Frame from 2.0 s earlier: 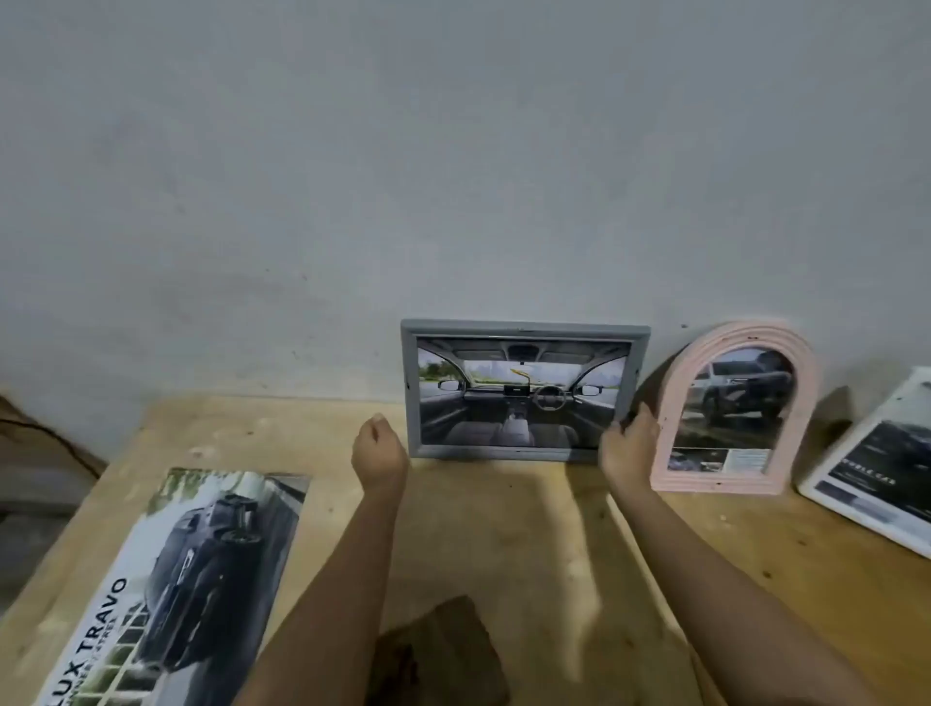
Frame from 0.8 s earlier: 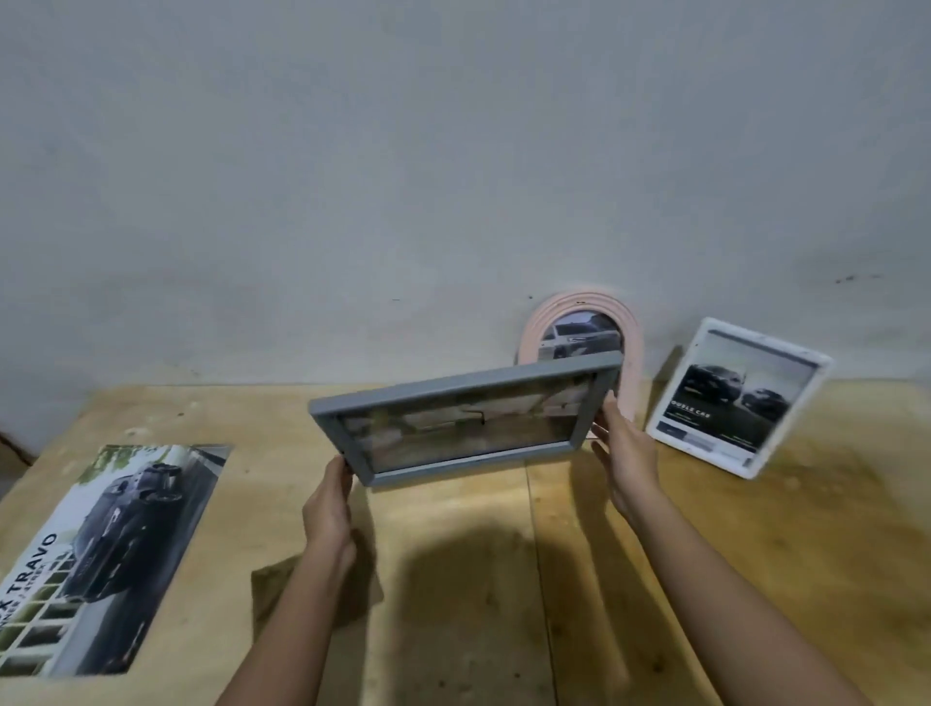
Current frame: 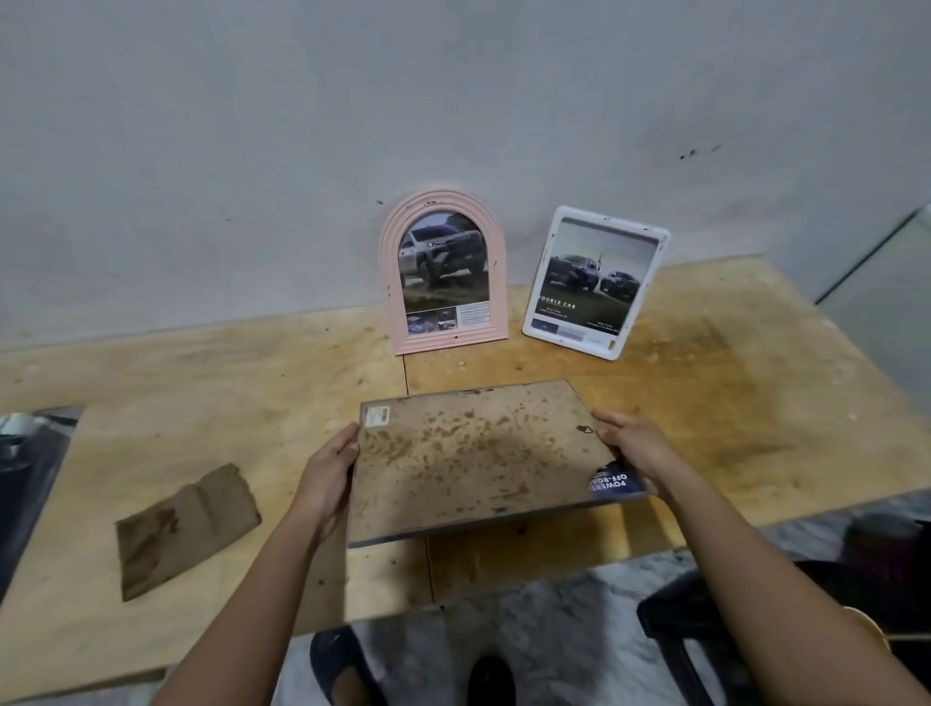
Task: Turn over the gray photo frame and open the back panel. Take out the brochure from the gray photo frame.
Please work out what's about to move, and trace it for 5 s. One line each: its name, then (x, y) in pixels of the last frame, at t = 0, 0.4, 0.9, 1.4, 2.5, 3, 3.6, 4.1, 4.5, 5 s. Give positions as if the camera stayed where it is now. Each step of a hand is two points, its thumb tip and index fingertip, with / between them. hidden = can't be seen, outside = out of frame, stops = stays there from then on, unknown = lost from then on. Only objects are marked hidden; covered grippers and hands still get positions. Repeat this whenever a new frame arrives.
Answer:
gray photo frame: (483, 460) (470, 479) (461, 482) (467, 484) (464, 481) (470, 484) (464, 480) (425, 494) (416, 497) (417, 501)
stained cardboard back panel: (480, 459) (470, 477) (461, 481) (467, 482) (466, 469) (479, 479) (523, 485) (649, 449) stops
dark purple car brochure: (612, 480) (585, 503) hidden hidden hidden hidden (428, 505) (428, 505) (428, 505) (421, 513)
left hand: (355, 441)/(357, 422) (358, 471)/(349, 444) (349, 502)/(343, 476) (350, 513)/(347, 487) (354, 512)/(348, 488) (353, 516)/(358, 499) (354, 508)/(351, 496) (295, 533)/(296, 514) (311, 534)/(302, 518) (392, 524)/(322, 498)
right hand: (601, 433)/(590, 416) (578, 444)/(576, 422) (575, 481)/(573, 459) (523, 473)/(552, 489) (527, 479)/(564, 456) (542, 491)/(558, 483) (574, 506)/(588, 481) (686, 510)/(685, 505) (656, 501)/(654, 522) (508, 500)/(511, 488)

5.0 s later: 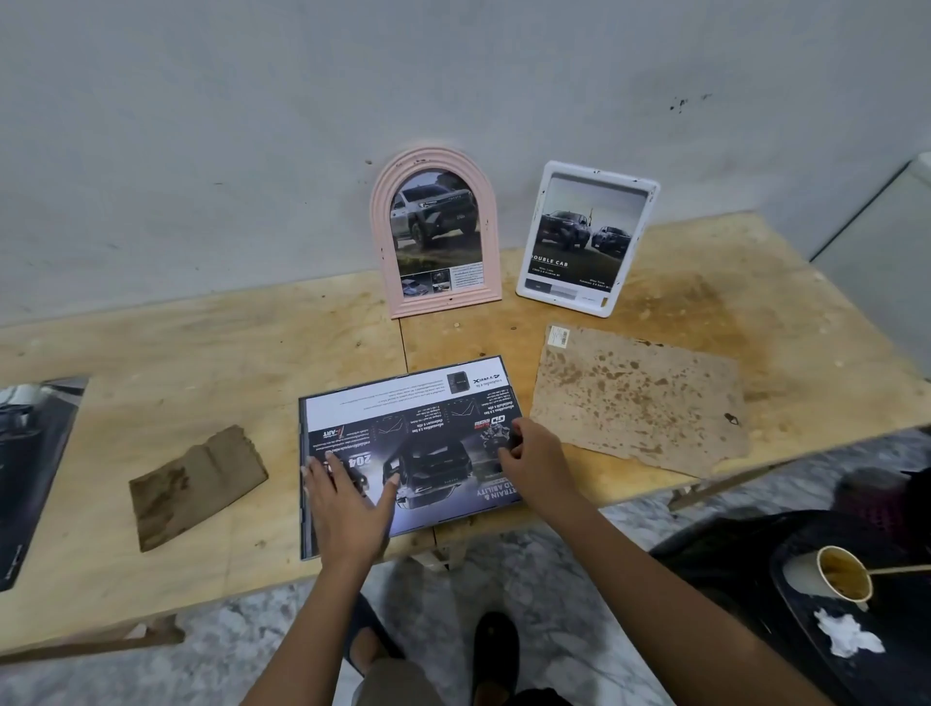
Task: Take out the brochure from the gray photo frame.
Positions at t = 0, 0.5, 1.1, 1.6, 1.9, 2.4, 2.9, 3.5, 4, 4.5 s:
dark purple car brochure: (417, 448) (414, 446) (414, 446) (411, 448) (411, 449) (410, 449) (396, 451) (397, 443) (306, 354) outside
left hand: (392, 473)/(324, 451) (397, 471)/(328, 449) (396, 469)/(331, 443) (370, 464)/(316, 443) (361, 465)/(316, 444) (371, 465)/(313, 444) (381, 471)/(316, 452) (364, 460)/(316, 453) (266, 392)/(307, 390) (48, 543)/(47, 521)
right hand: (504, 447)/(506, 436) (484, 462)/(506, 424) (483, 461)/(499, 432) (479, 460)/(506, 425) (483, 459)/(505, 425) (469, 460)/(503, 416) (463, 452)/(492, 413) (456, 394)/(447, 364) (398, 302)/(382, 271) (207, 366)/(194, 363)

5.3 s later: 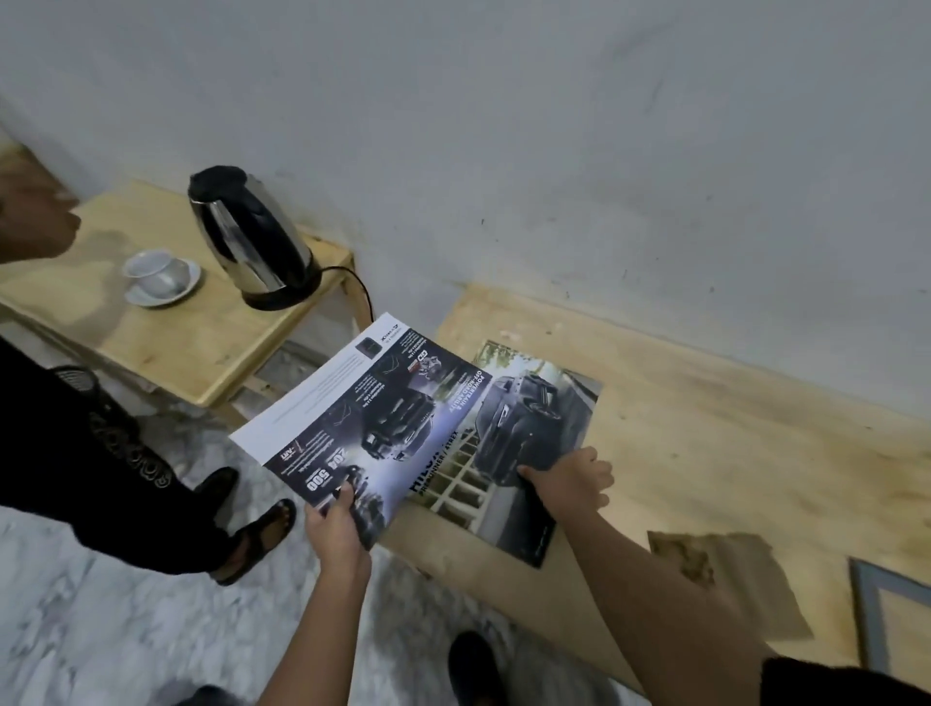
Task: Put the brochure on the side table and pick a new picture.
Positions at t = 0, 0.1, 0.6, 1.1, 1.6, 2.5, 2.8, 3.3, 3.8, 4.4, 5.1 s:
dark purple car brochure: (367, 422) (361, 419) (360, 453) (392, 444) (449, 444) (440, 448) (441, 447) (442, 433) stops
Hilux Travo picture: (509, 444) (512, 432) (495, 474) (537, 483) (588, 503) (565, 502) (569, 500) (606, 465) outside outside outside
left hand: (355, 484)/(336, 473) (350, 491)/(331, 481) (337, 505)/(324, 499) (376, 492)/(358, 480) (468, 515)/(413, 494) (448, 518)/(450, 493) (452, 520)/(448, 492) (474, 496)/(475, 492) (777, 576)/(875, 677) outside outside
right hand: (519, 462)/(583, 457) (515, 462)/(580, 461) (499, 492)/(547, 484) (585, 500)/(592, 495) (638, 531)/(649, 525) (620, 527)/(629, 534) (630, 523)/(637, 529) (682, 502)/(686, 508) outside outside outside

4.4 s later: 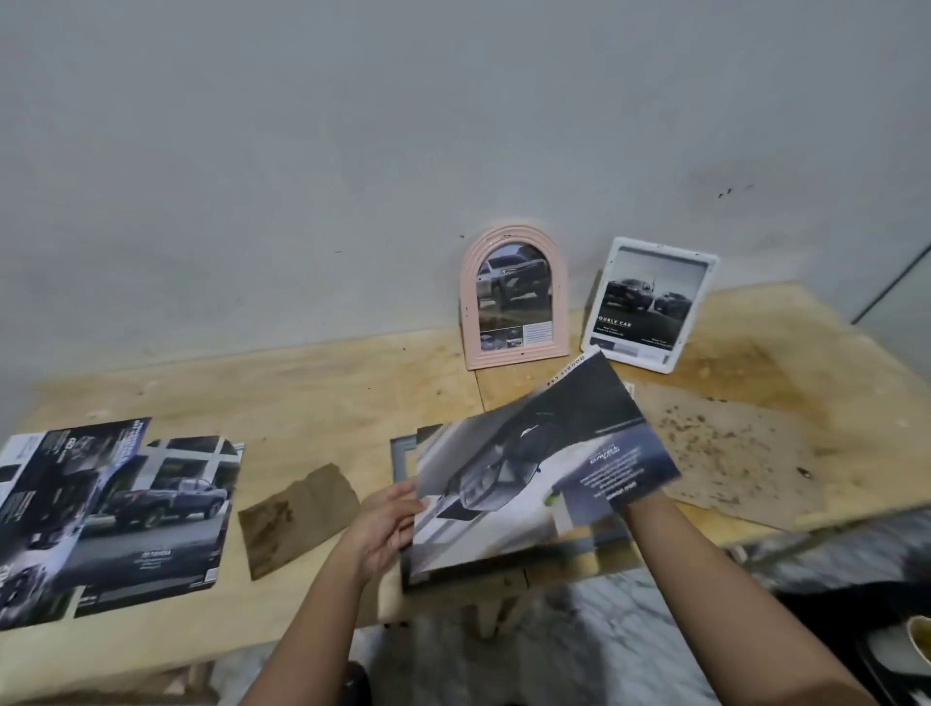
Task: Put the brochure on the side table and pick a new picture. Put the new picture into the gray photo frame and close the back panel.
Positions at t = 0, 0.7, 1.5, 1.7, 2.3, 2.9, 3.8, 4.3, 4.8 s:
stained cardboard back panel: (724, 454) (724, 454) (724, 454) (724, 454) (694, 460) (687, 474) (531, 487) (502, 500) (502, 497)
Hilux Travo picture: (535, 473) (504, 495) (506, 495) (501, 496) (482, 501) (482, 501) (482, 501) hidden hidden
left hand: (426, 513)/(431, 490) (414, 518)/(402, 493) (471, 522)/(438, 482) (467, 529)/(445, 498) (581, 465)/(580, 460) (647, 413)/(603, 431) (450, 481)/(452, 481) (425, 514)/(397, 500) (432, 527)/(405, 505)
right hand: (616, 447)/(598, 431) (577, 465)/(587, 453) (539, 501)/(554, 460) (541, 503)/(552, 468) (684, 476)/(670, 468) (799, 463)/(807, 476) (637, 460)/(641, 458) (597, 478)/(587, 471) (588, 484)/(592, 463)

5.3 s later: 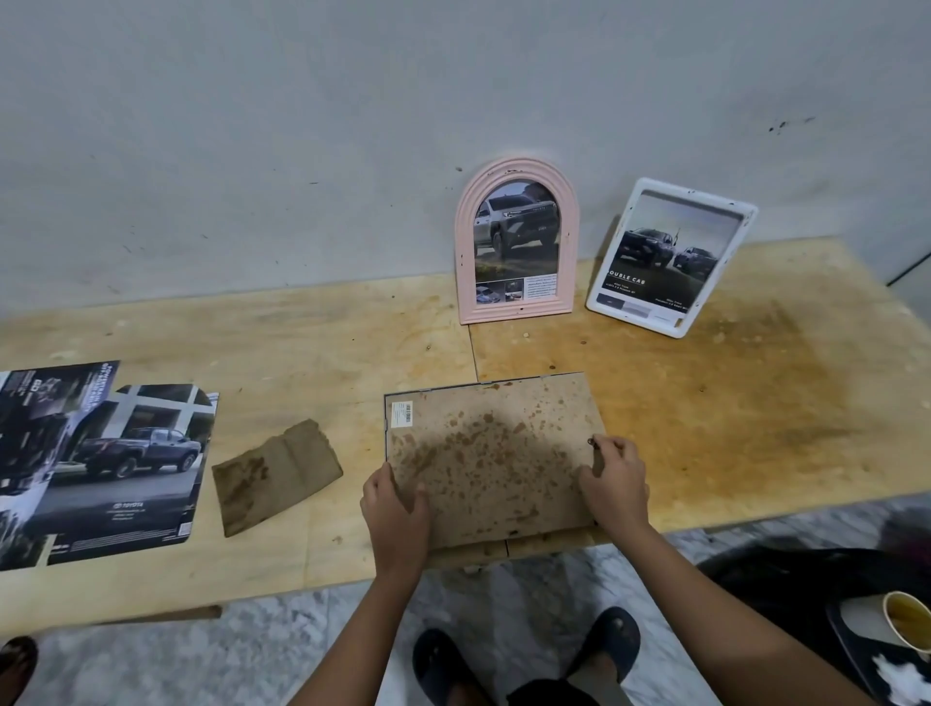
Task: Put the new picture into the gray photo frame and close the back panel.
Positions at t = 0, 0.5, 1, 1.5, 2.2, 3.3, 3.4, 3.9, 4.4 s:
left hand: (419, 488)/(392, 461) (419, 492)/(392, 466) (421, 486)/(390, 462) (435, 490)/(426, 454) (471, 491)/(439, 450) (476, 492)/(448, 428) (477, 491)/(446, 430) (471, 483)/(444, 447) (409, 467)/(395, 437)
right hand: (585, 466)/(591, 438) (585, 473)/(593, 448) (536, 482)/(578, 445) (543, 491)/(573, 441) (530, 492)/(568, 439) (530, 497)/(553, 399) (532, 495)/(556, 400) (541, 515)/(551, 414) (582, 440)/(599, 415)

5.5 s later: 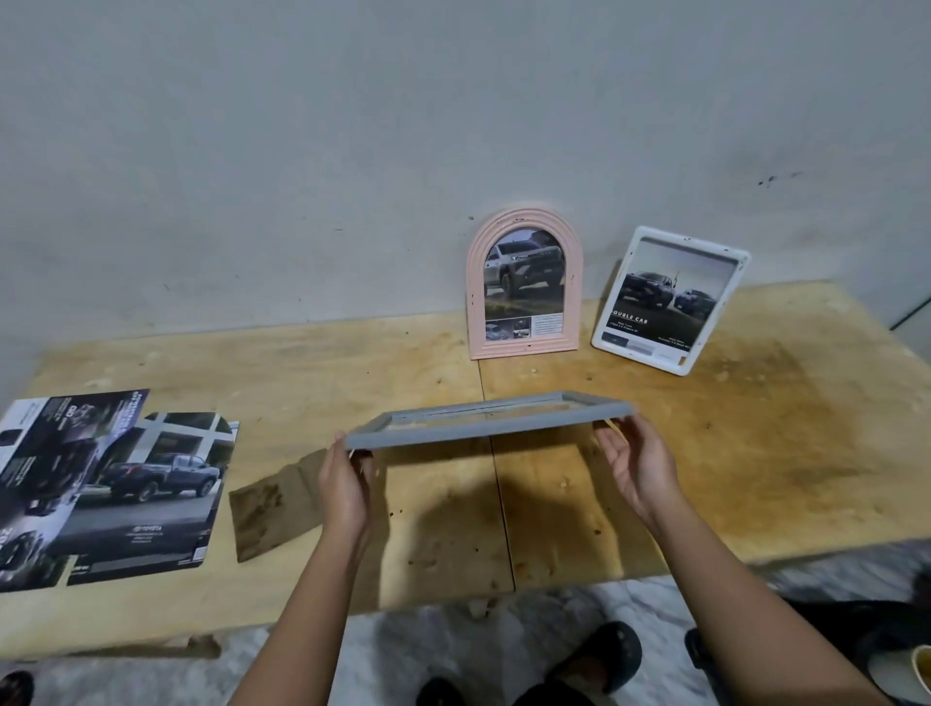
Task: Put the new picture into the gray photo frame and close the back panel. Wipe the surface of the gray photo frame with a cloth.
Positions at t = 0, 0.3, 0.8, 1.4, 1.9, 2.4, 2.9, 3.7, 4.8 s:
gray photo frame: (487, 421) (487, 466) (478, 475) (478, 475) (477, 477) (474, 488) (474, 488) (474, 488) (505, 466)
Hilux Travo picture: hidden (486, 464) (477, 474) (476, 473) (476, 476) (473, 497) (473, 497) (473, 497) (504, 463)
brown cloth: (278, 505) (278, 505) (278, 505) (290, 499) (312, 488) (437, 430) (436, 439) (434, 472) (562, 453)
left hand: (341, 436)/(361, 432) (367, 495)/(372, 482) (372, 514)/(365, 493) (324, 505)/(285, 506) (315, 492)/(315, 503) (423, 437)/(417, 428) (397, 441)/(438, 427) (414, 458)/(442, 449) (407, 524)/(409, 511)
right hand: (629, 412)/(617, 407) (604, 470)/(595, 462) (594, 508)/(595, 483) (591, 507)/(594, 486) (589, 509)/(590, 491) (466, 420)/(466, 424) (431, 434)/(442, 439) (466, 464)/(484, 461) (569, 434)/(569, 440)

